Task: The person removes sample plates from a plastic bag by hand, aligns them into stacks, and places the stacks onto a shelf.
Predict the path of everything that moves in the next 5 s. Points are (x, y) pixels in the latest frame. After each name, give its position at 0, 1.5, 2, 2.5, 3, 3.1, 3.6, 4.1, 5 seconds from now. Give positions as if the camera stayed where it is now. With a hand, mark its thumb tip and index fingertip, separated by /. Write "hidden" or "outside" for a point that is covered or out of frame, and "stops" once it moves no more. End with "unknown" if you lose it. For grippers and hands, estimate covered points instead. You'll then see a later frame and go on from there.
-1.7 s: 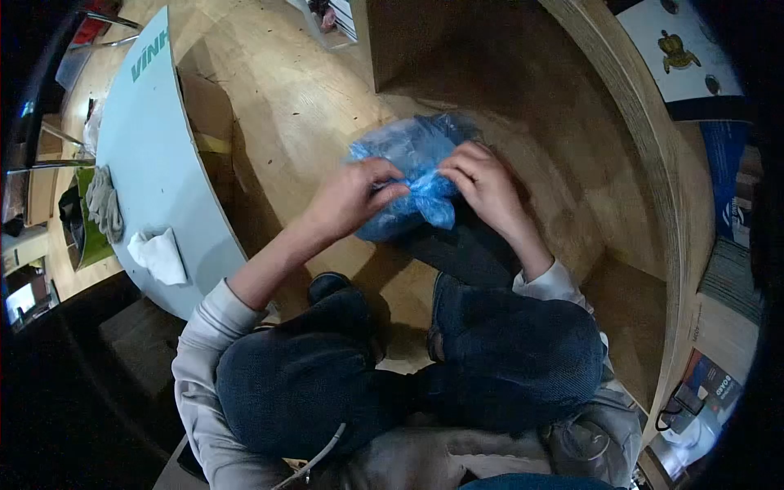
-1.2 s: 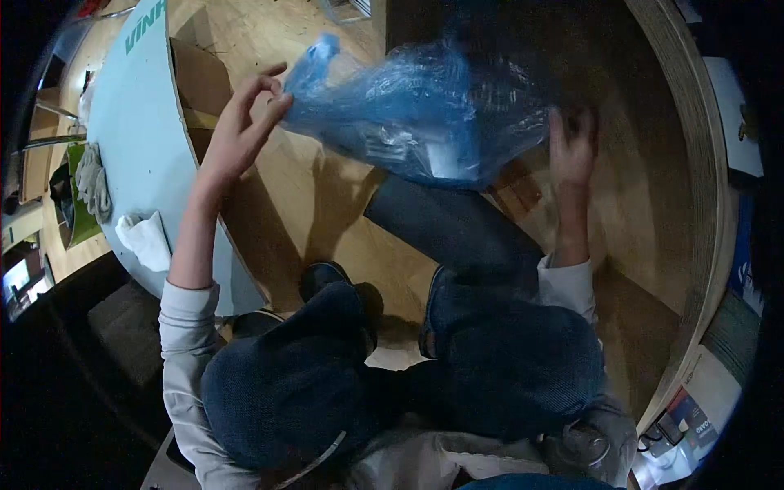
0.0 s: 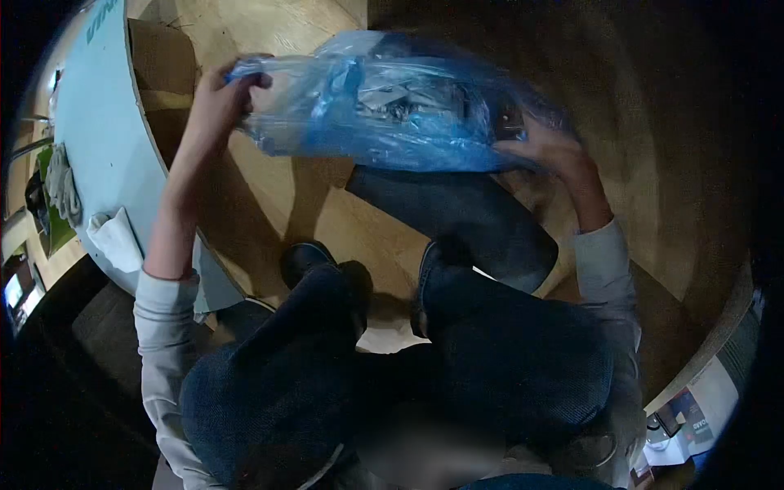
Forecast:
blue plastic bag: (398, 108) (396, 96) (405, 98) (407, 99) (406, 69) (381, 73) (406, 124) (390, 137) (420, 126)
left hand: (255, 77)/(271, 69) (340, 87)/(334, 66) (270, 68)/(258, 59) (242, 27)/(240, 14) (382, 106)/(427, 81) (415, 173)/(463, 142) (344, 226)/(316, 225) (341, 44)/(348, 59) (290, 114)/(294, 114)
right hand: (500, 145)/(504, 108) (514, 123)/(516, 75) (465, 81)/(485, 80) (408, 159)/(394, 140) (389, 90)/(395, 56) (391, 78)/(391, 66) (450, 77)/(450, 56) (459, 180)/(451, 134) (428, 64)/(433, 51)

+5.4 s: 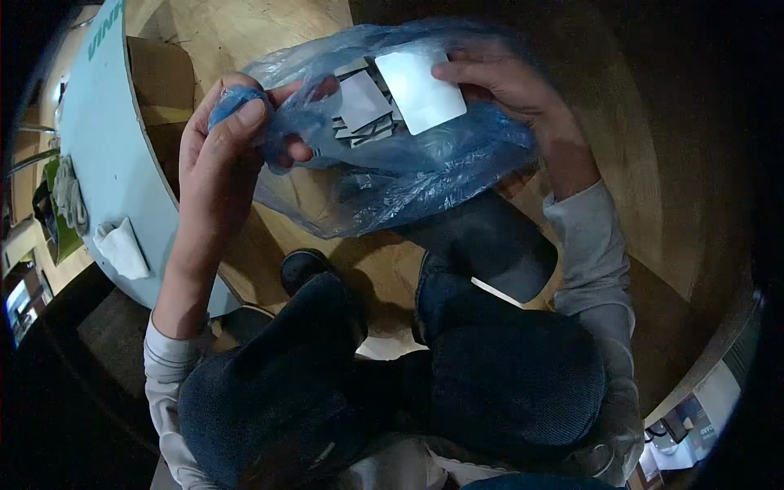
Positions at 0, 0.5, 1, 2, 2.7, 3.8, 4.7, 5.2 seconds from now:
blue plastic bag: (392, 135) (391, 132) (393, 133) (395, 137) (384, 129) (367, 101) (355, 103) (354, 112)
stack of white sample plates: hidden hidden hidden hidden hidden hidden (356, 92) (364, 113)
left hand: (246, 107)/(265, 102) (288, 205)/(313, 134) (223, 141)/(220, 44) (238, 186)/(213, 84) (208, 147)/(201, 65) (426, 271)/(461, 227) (289, 59)/(281, 55) (318, 114)/(318, 94)
right hand: (441, 68)/(428, 57) (427, 140)/(444, 81) (447, 173)/(445, 130) (376, 135)/(340, 96) (363, 126)/(341, 95) (358, 119)/(349, 95) (372, 107)/(345, 69) (379, 129)/(372, 83)

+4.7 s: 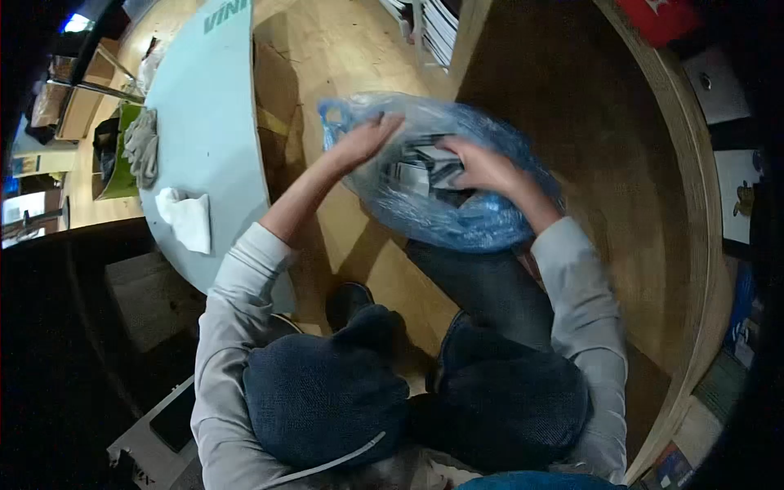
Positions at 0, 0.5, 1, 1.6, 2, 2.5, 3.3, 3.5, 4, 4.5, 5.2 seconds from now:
stack of white sample plates: (443, 165) (445, 184) (450, 176) (444, 163) (440, 159) (472, 149) (452, 178) (510, 149) (453, 231) (491, 197) (455, 223)
left hand: (398, 121)/(386, 113) (408, 174)/(409, 157) (423, 193)/(426, 173) (401, 131)/(402, 125) (405, 139)/(411, 132) (399, 140)/(399, 133) (409, 167)/(422, 144) (414, 199)/(417, 173) (438, 257)/(445, 188) (451, 190)/(454, 168) (421, 178)/(437, 182)
right hand: (453, 181)/(439, 144) (454, 200)/(457, 162) (468, 193)/(464, 158) (455, 183)/(449, 143) (454, 183)/(446, 142) (477, 156)/(484, 118) (457, 188)/(462, 149) (513, 160)/(518, 135) (463, 247)/(461, 206) (500, 215)/(493, 182) (469, 236)/(487, 192)

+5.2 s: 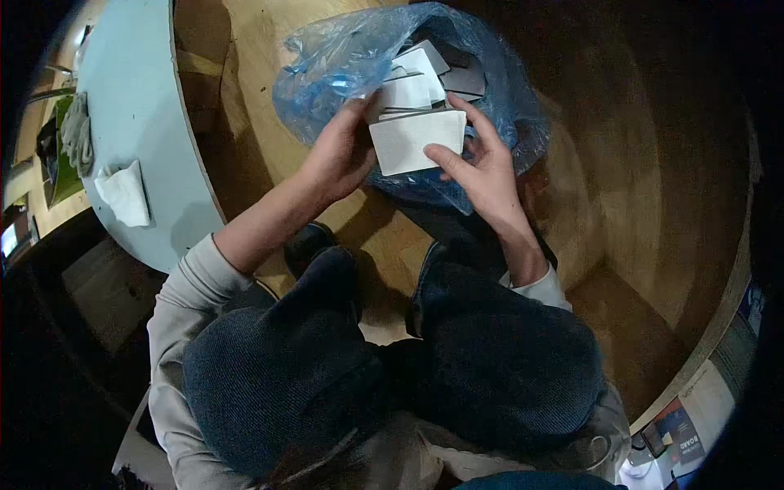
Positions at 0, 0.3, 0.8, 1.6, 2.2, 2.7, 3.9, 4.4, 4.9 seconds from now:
stack of white sample plates: (416, 138) (498, 152) (417, 152) (428, 148) (456, 117) (458, 112) (429, 141) (577, 136) (582, 134)
left hand: (367, 86)/(391, 93) (370, 82)/(385, 98) (376, 115)/(382, 110) (376, 111)/(375, 108) (422, 131)/(420, 92) (376, 98)/(378, 81) (447, 176)/(421, 54) (420, 67)/(419, 29) (427, 62)/(421, 41)
right hand: (435, 152)/(454, 100) (528, 138)/(523, 79) (421, 140)/(442, 108) (438, 129)/(432, 118) (514, 117)/(467, 99) (519, 114)/(482, 96) (444, 139)/(416, 121) (565, 130)/(598, 114) (567, 129)/(599, 125)

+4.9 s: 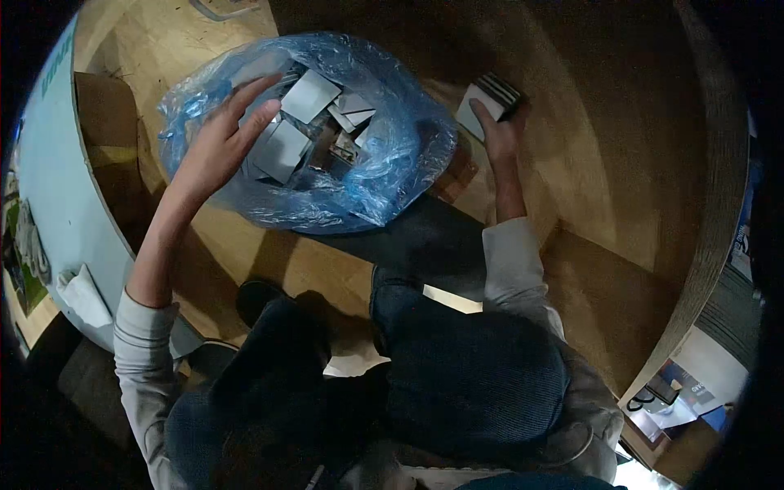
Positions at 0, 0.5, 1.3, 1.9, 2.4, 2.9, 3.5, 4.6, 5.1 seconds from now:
stack of white sample plates: (489, 105) (487, 116) (463, 109) stops
stack of white sample plates: (279, 151) (279, 151) (270, 142) (277, 169) (320, 127) (326, 142) (287, 174) (511, 110) (379, 202)
left hand: (278, 104)/(278, 79) (268, 119)/(272, 101) (262, 152)/(234, 119) (271, 180)/(266, 149) (249, 160)/(239, 140) (241, 130)/(263, 121) (197, 167)/(271, 130) (236, 133)/(310, 118) (296, 211)/(319, 127)
right hand: (470, 106)/(504, 91) (485, 111)/(502, 105) (299, 169)/(283, 157) (288, 179)/(265, 146) (332, 125)/(326, 114) (375, 128)/(345, 107) (294, 210)/(343, 135) (508, 118)/(492, 97) (443, 197)/(380, 120)

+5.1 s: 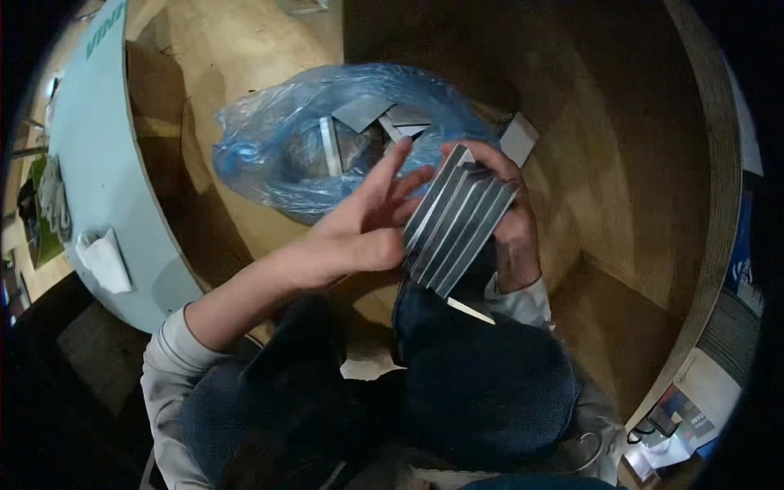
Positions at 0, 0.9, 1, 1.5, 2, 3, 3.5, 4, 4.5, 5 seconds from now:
stack of white sample plates: (517, 138) (517, 138) (517, 138) (516, 136) (497, 119) (470, 224) (441, 226) (432, 200) (441, 174) (493, 171)
stack of white sample plates: (456, 223) (375, 205) (366, 198) (323, 206) (200, 118) (347, 235) (342, 197) (341, 171) (384, 163) (449, 174)
left hand: (391, 220)/(396, 140) (396, 228)/(386, 166) (387, 215)/(378, 160) (356, 242)/(281, 120) (270, 155)/(200, 80) (361, 303)/(337, 142) (357, 285)/(340, 127) (350, 232)/(333, 126) (316, 162)/(329, 144) (243, 127)/(338, 120)
right hand: (511, 227)/(458, 144) (549, 116)/(540, 107) (546, 122)/(548, 117) (517, 126)/(522, 131) (488, 126)/(501, 118) (439, 120)/(376, 109) (461, 249)/(438, 177) (457, 230)/(424, 152) (474, 168)/(403, 135) (484, 138)/(402, 123)

